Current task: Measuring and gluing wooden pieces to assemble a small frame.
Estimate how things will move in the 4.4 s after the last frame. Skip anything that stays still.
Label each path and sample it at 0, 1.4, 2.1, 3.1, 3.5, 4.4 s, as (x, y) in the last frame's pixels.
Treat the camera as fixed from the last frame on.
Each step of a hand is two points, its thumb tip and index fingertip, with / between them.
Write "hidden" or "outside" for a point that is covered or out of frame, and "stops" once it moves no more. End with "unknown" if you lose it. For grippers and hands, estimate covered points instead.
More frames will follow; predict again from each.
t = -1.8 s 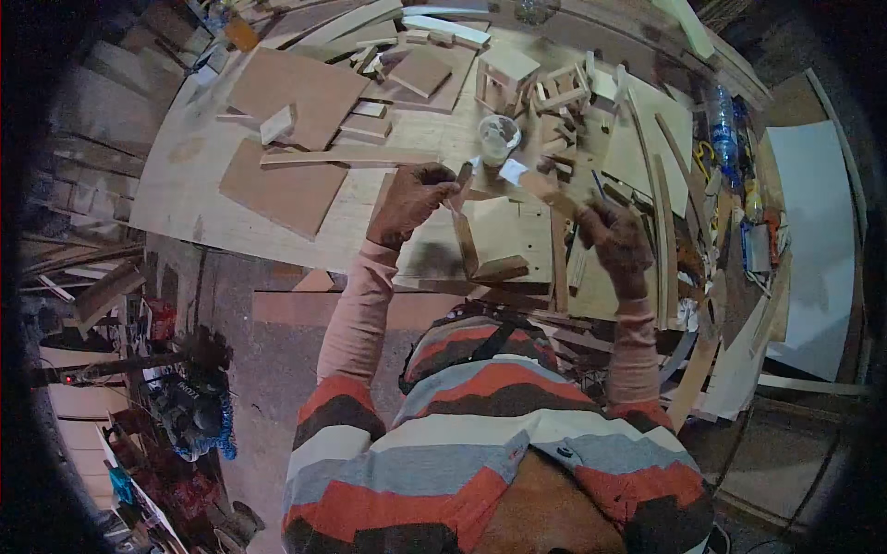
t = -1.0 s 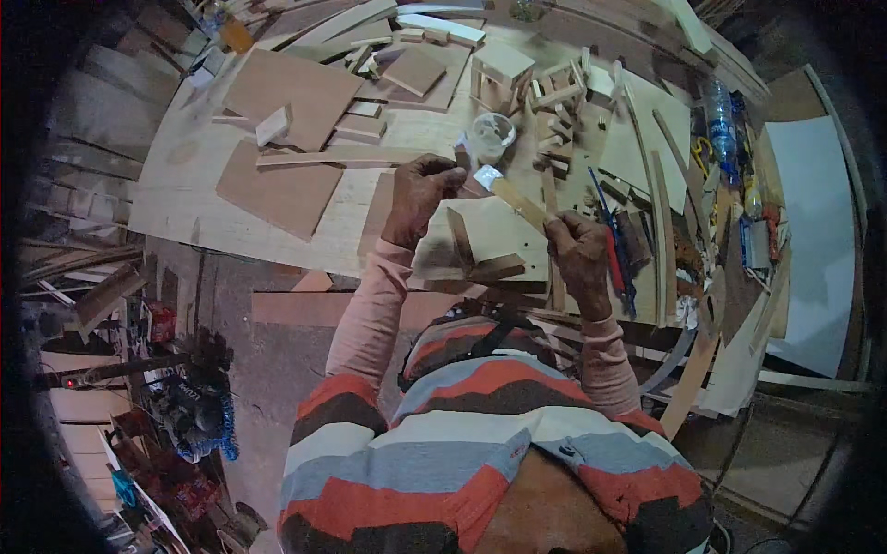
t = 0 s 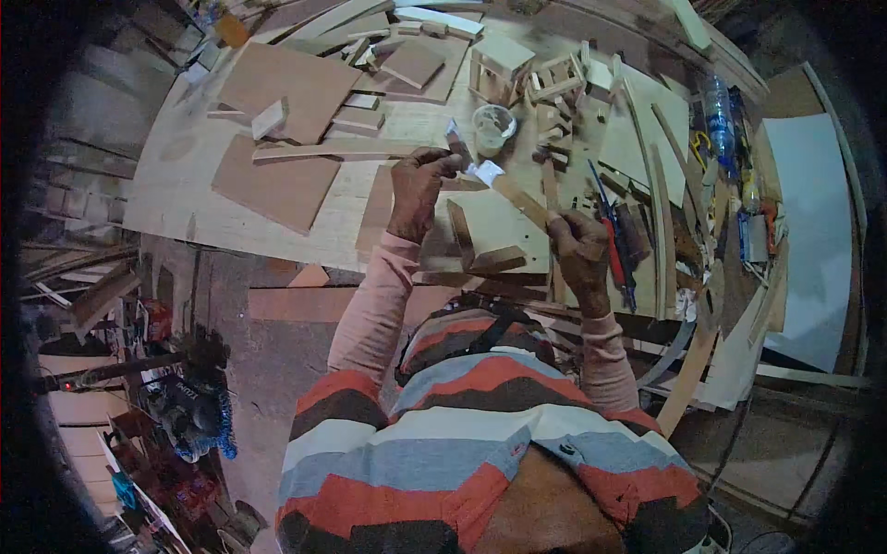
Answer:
flat wooden glue spreader stick: (518, 198) (522, 154) (520, 160) (521, 171) (531, 117) (499, 107)
short mitred wooden frame piece: (459, 148) (459, 152) (461, 148) (466, 150) (447, 162) (464, 176)
left hand: (455, 160)/(454, 157) (451, 160)/(454, 162) (457, 160)/(457, 159) (462, 159)/(463, 158) (443, 168)/(443, 167) (457, 186)/(456, 183)
right hand: (554, 216)/(551, 224) (561, 167)/(559, 154) (564, 173)/(560, 162) (564, 169)/(560, 175) (567, 111)/(570, 112) (507, 96)/(507, 77)

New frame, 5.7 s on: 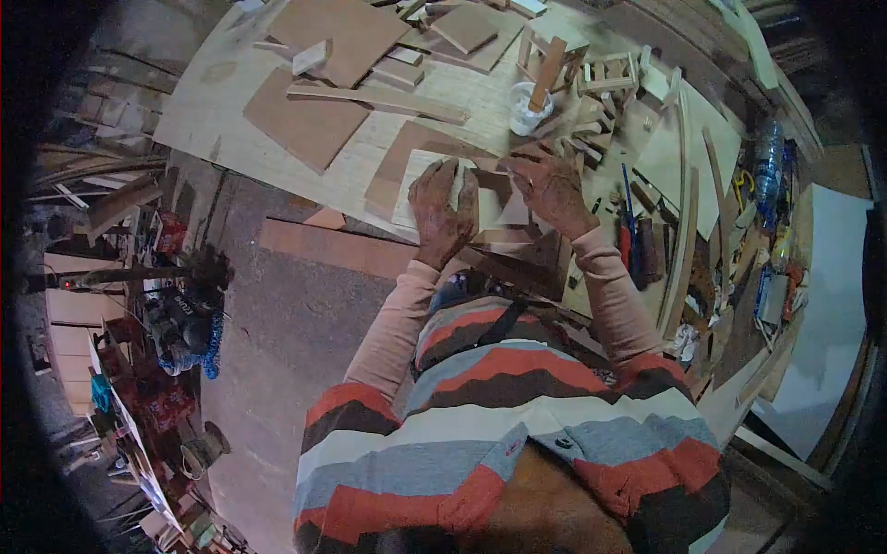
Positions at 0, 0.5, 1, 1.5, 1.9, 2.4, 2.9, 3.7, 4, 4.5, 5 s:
left hand: (469, 189)/(456, 162) (470, 191)/(457, 160) (468, 188)/(461, 166) (466, 186)/(454, 155) (471, 183)/(467, 161) (473, 182)/(469, 161) (472, 183)/(463, 161) (473, 181)/(470, 163) (475, 182)/(475, 163) stops
right hand: (515, 174)/(506, 164) (520, 178)/(505, 165) (529, 179)/(508, 163) (542, 181)/(535, 150) (518, 185)/(512, 167) (518, 192)/(513, 173) (517, 190)/(512, 171) (529, 187)/(527, 168) (527, 187)/(529, 164) (529, 209)/(527, 179) (524, 208)/(524, 178)

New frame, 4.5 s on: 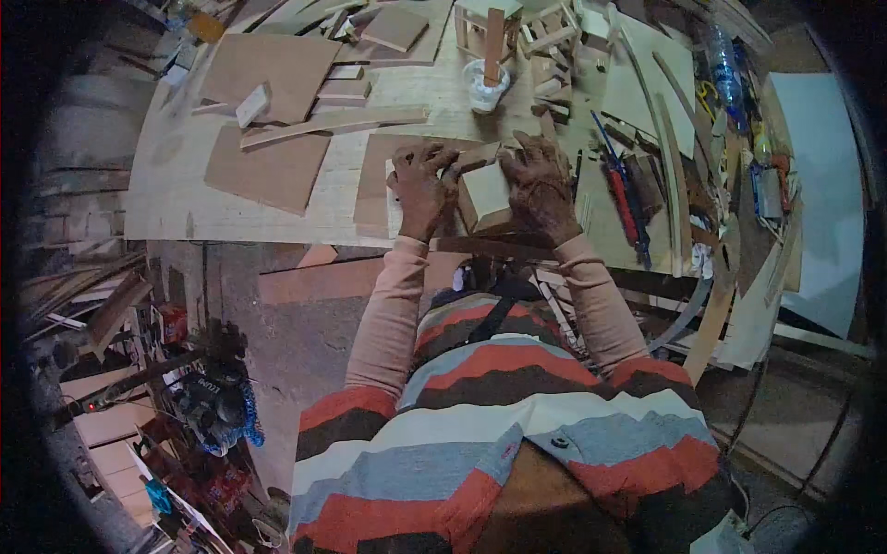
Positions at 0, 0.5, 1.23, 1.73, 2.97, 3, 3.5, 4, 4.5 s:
left hand: (450, 171)/(449, 152) (454, 173)/(446, 148) (453, 203)/(446, 174) (466, 233)/(467, 203) (478, 238)/(455, 204) stops
right hand: (515, 182)/(504, 154) (510, 182)/(502, 153) (516, 223)/(504, 191) (511, 235)/(501, 195) (511, 230)/(505, 187) (511, 229)/(506, 187) (511, 231)/(512, 187) (509, 233)/(514, 188) (522, 230)/(529, 187)

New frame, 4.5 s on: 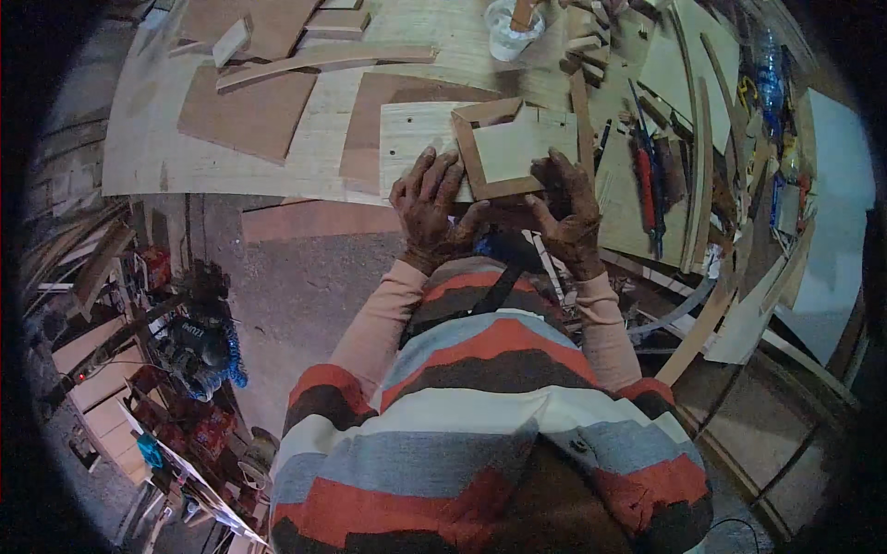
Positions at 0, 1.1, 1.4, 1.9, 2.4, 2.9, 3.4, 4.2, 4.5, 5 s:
left hand: (485, 203)/(461, 162) (482, 198)/(460, 161) (479, 197)/(461, 161) (477, 197)/(459, 161) (478, 198)/(458, 162) (480, 199)/(459, 160) (474, 198)/(455, 156) (448, 191)/(421, 131) (458, 202)/(425, 149) (463, 187)/(432, 127)
right hand: (533, 198)/(549, 153) (547, 194)/(556, 158) (547, 191)/(555, 157) (545, 191)/(553, 157) (546, 191)/(552, 156) (544, 189)/(551, 153) (548, 192)/(553, 153) (560, 188)/(558, 145) (547, 180)/(542, 138) (536, 178)/(536, 137)

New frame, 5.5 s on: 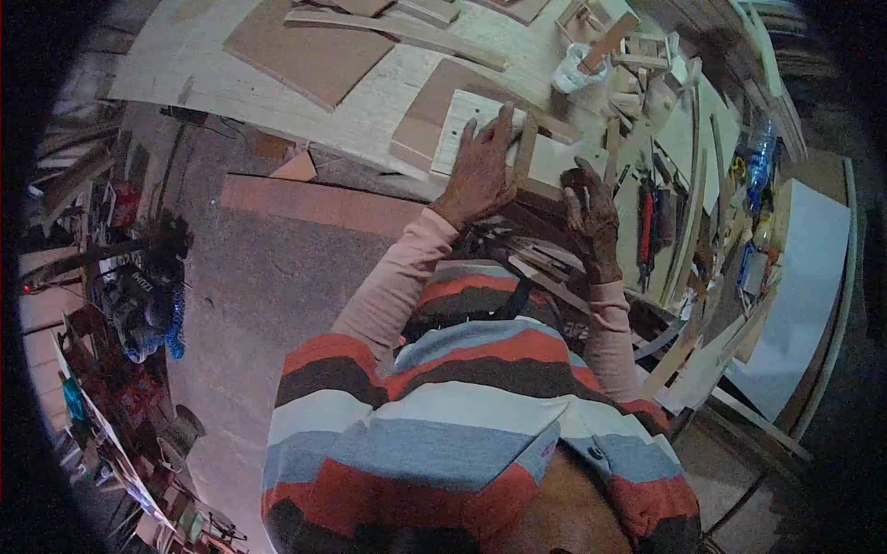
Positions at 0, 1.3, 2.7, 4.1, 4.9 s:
left hand: (510, 172)/(506, 107) (491, 198)/(495, 136) (515, 186)/(499, 134) (512, 204)/(513, 165) (530, 160)/(530, 151)
right hand: (569, 190)/(580, 159) (551, 203)/(579, 162) (594, 197)/(610, 181) (594, 191)/(607, 183) (585, 180)/(599, 163)

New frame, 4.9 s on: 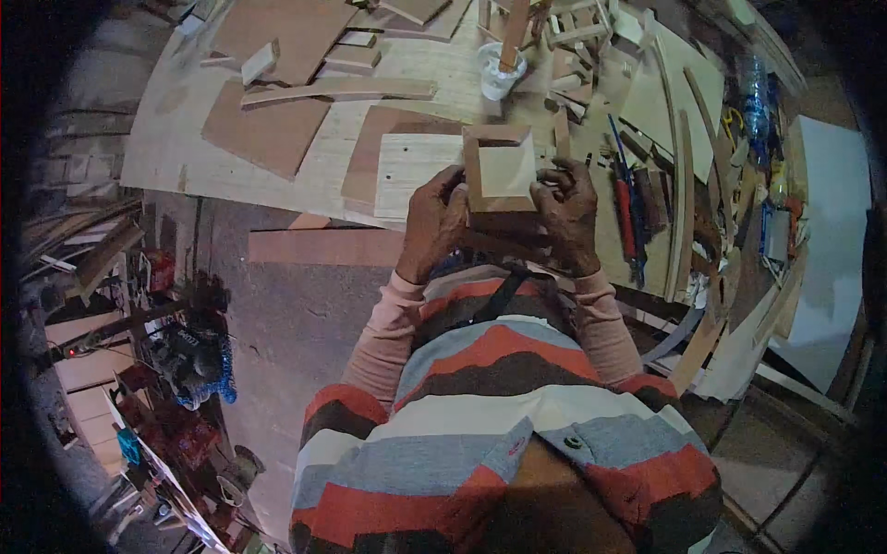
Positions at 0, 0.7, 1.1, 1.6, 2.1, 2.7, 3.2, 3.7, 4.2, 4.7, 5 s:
left hand: (465, 183)/(469, 172) (474, 200)/(469, 173) (465, 214)/(461, 184) (472, 224)/(456, 203) (475, 217)/(467, 182) (490, 222)/(496, 200) (494, 225)/(496, 194) (473, 224)/(455, 196) (472, 220)/(460, 202) stops
right hand: (538, 185)/(553, 161) (531, 194)/(545, 170) (550, 205)/(560, 169) (534, 227)/(543, 181) (532, 226)/(546, 181) (531, 227)/(546, 186) stops

